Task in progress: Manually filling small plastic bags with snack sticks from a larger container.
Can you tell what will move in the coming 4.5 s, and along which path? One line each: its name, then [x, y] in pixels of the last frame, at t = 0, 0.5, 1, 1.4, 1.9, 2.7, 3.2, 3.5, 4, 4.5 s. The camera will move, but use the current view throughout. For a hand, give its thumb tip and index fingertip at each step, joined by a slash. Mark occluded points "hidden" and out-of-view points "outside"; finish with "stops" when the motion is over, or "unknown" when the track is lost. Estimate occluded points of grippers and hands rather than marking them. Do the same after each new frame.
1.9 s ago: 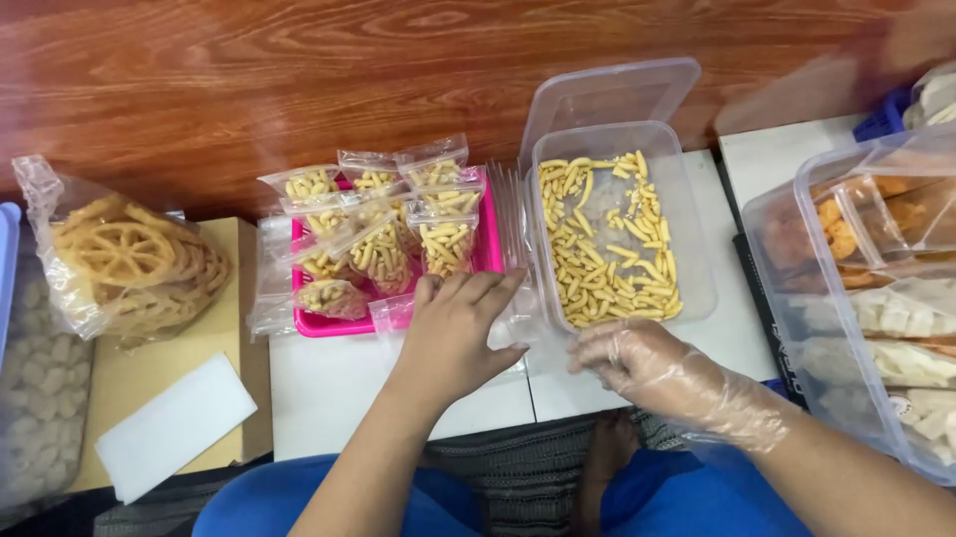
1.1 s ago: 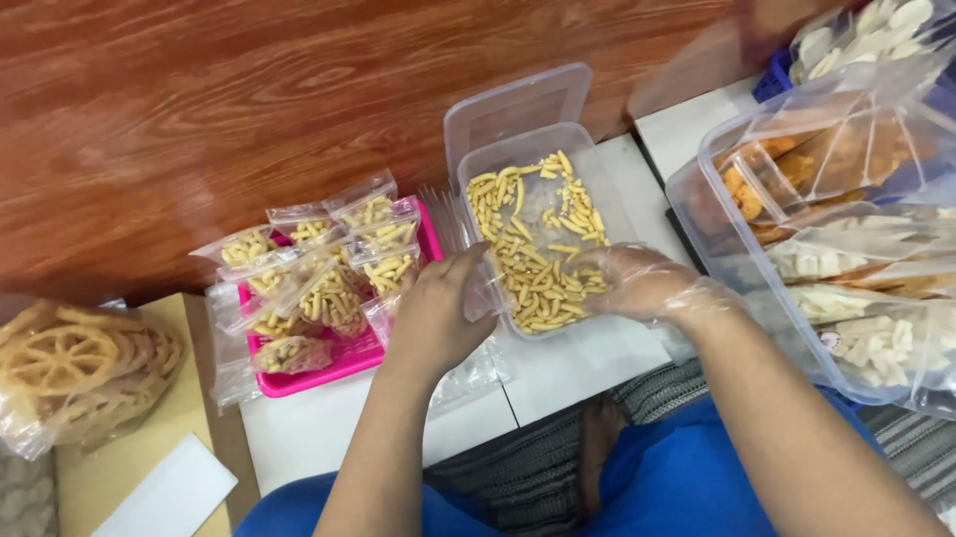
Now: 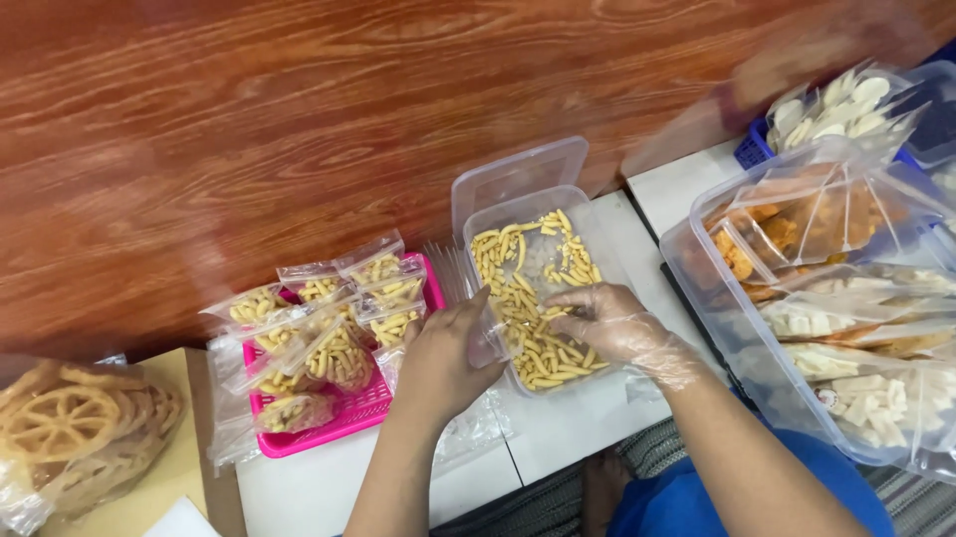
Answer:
small clear zip bag: [490, 334] [512, 332] [525, 340] [523, 338] [530, 352] [532, 328] [531, 329] [532, 310] [542, 301] [543, 302]
left hand: [501, 371]/[487, 292] [522, 369]/[504, 297] [545, 374]/[518, 298] [544, 372]/[524, 293] [551, 391]/[542, 304] [505, 375]/[502, 303] [501, 367]/[491, 321] [503, 349]/[457, 287] [456, 310]/[452, 293] [472, 316]/[473, 296]
right hand: [555, 326]/[541, 307] [559, 326]/[544, 292] [552, 332]/[532, 312] [551, 333]/[523, 322] [525, 365]/[499, 355] [588, 326]/[555, 309] [584, 325]/[556, 309] [583, 317]/[556, 300] [606, 297]/[575, 280] [615, 295]/[583, 279]

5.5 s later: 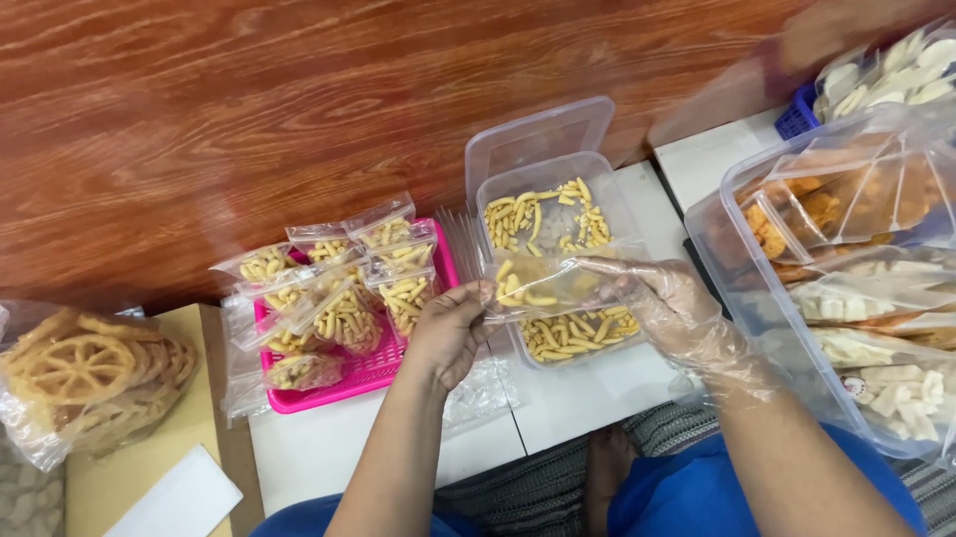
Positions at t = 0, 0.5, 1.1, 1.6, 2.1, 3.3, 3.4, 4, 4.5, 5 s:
small clear zip bag: [556, 283] [562, 276] [550, 290] [536, 313] [519, 292] [537, 301] [540, 301] [539, 296] [542, 295] [545, 289]
left hand: [491, 296]/[496, 289] [496, 292]/[475, 240] [499, 324]/[505, 274] [552, 348]/[543, 266] [526, 333]/[502, 256] [544, 341]/[528, 263] [545, 343]/[529, 262] [546, 337]/[529, 259] [549, 329]/[537, 265] [525, 327]/[524, 261]
right hand: [617, 275]/[588, 262] [607, 278]/[574, 258] [575, 295]/[575, 317] [531, 334]/[509, 327] [557, 342]/[557, 290] [569, 298]/[555, 269] [565, 299]/[547, 271] [578, 295]/[541, 251] [563, 303]/[542, 301] [567, 302]/[545, 284]

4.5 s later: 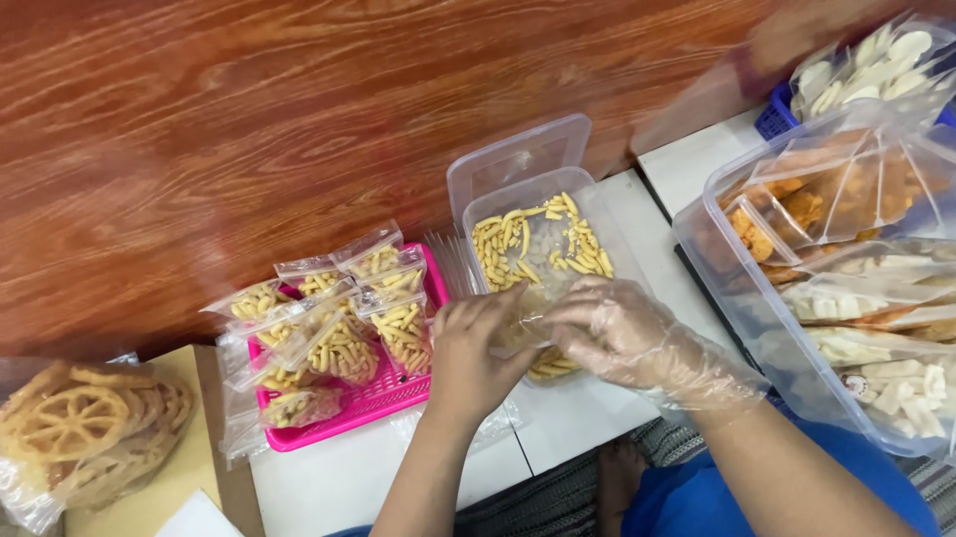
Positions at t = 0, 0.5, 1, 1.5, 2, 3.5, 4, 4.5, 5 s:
small clear zip bag: [532, 318] [534, 312] [515, 306] [501, 306] [505, 301] [515, 297] [516, 299] [520, 300] [521, 305]
left hand: [542, 350]/[525, 287] [518, 350]/[511, 283] [527, 338]/[496, 277] [522, 338]/[482, 286] [520, 337]/[484, 284] [521, 338]/[488, 278] [526, 340]/[491, 263] [538, 341]/[497, 262] [534, 346]/[501, 268]
right hand: [553, 325]/[531, 324] [554, 326]/[531, 309] [553, 308]/[522, 285] [518, 334]/[510, 296] [519, 267]/[520, 226] [579, 377]/[561, 316] [571, 350]/[554, 325] [581, 337]/[562, 317] [577, 333]/[557, 314]

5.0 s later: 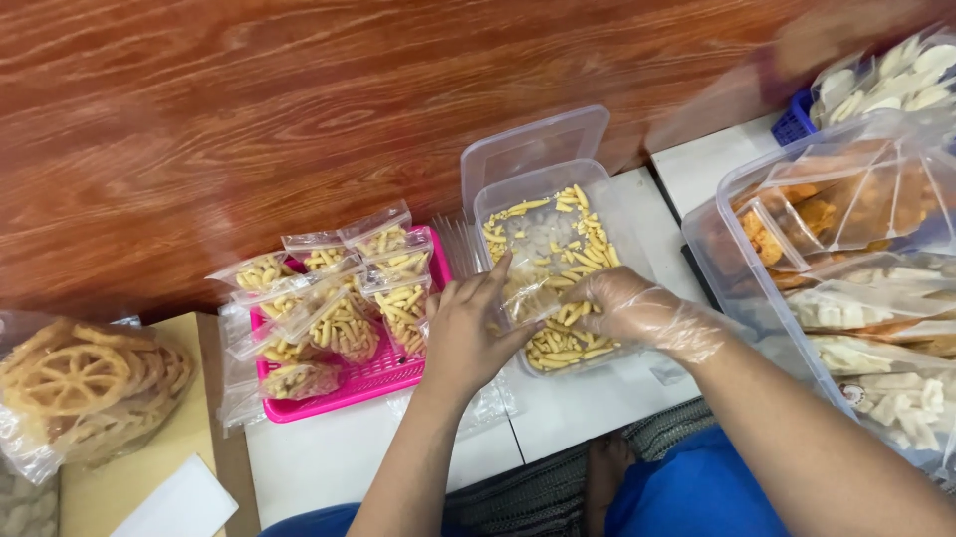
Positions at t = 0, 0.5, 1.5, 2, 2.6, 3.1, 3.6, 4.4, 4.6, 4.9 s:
small clear zip bag: [527, 294] [542, 305] [544, 300] [544, 301] [544, 300] [554, 298] [539, 297] [554, 294] [545, 314] [548, 312]
left hand: [537, 335]/[510, 255] [550, 341]/[534, 267] [551, 328]/[530, 264] [556, 333]/[531, 265] [552, 334]/[528, 264] [557, 336]/[538, 265] [549, 322]/[531, 258] [527, 335]/[538, 271] [552, 366]/[551, 272] [544, 357]/[538, 274]
right hand: [580, 326]/[561, 305] [575, 306]/[553, 271] [568, 285]/[553, 258] [570, 271]/[544, 232] [571, 276]/[561, 210] [589, 252]/[593, 202] [566, 308]/[547, 295] [565, 346]/[544, 302] [570, 335]/[557, 306] [578, 319]/[566, 310]

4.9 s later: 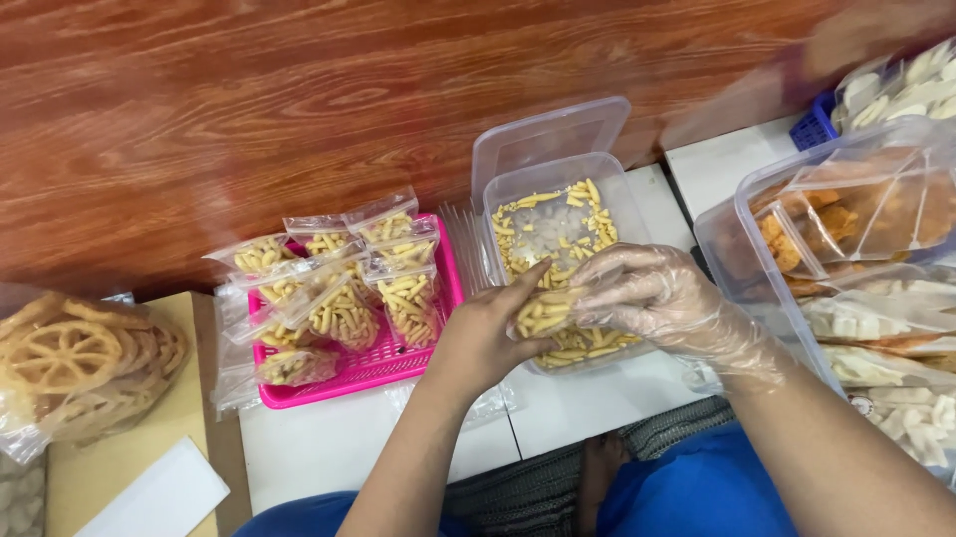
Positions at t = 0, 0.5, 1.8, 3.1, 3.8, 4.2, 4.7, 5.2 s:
small clear zip bag: [557, 307] [559, 292] [528, 273] [544, 278] [517, 268] [518, 274] stops
left hand: [549, 353]/[547, 267] [554, 348]/[528, 239] [532, 312]/[498, 241] [546, 325]/[532, 253] [530, 304]/[492, 248] [521, 313]/[497, 247] stops
right hand: [590, 316]/[578, 306] [597, 321]/[589, 305] [562, 335]/[543, 310] [598, 272]/[576, 235] [585, 269]/[578, 226] [550, 242]/[578, 185] [506, 249]/[503, 205] [528, 271]/[530, 269]

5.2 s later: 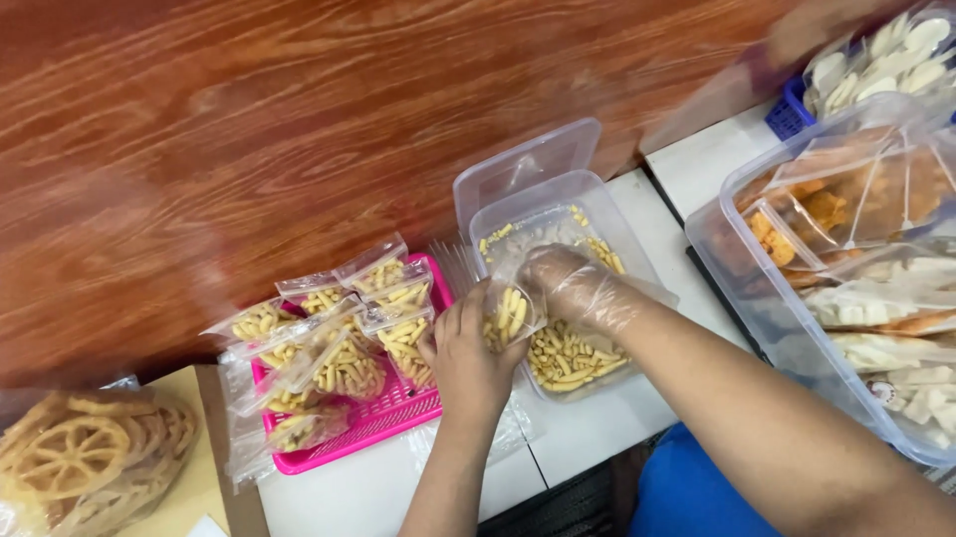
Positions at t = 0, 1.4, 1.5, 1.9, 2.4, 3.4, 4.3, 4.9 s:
small clear zip bag: [511, 312] [534, 310] [535, 309] [534, 315] [549, 310] [546, 319] [539, 326] [540, 312]
left hand: [526, 344]/[486, 284] [566, 345]/[514, 282] [562, 347]/[516, 282] [555, 350]/[526, 279] [570, 355]/[540, 283] [567, 353]/[537, 283] [554, 359]/[539, 290] [545, 352]/[499, 271]
right hand: [525, 300]/[528, 297] [593, 353]/[584, 336] [599, 347]/[583, 333] [603, 315]/[582, 299] [594, 296]/[559, 276] [582, 296]/[553, 258] [556, 354]/[532, 354] [590, 324]/[564, 319]

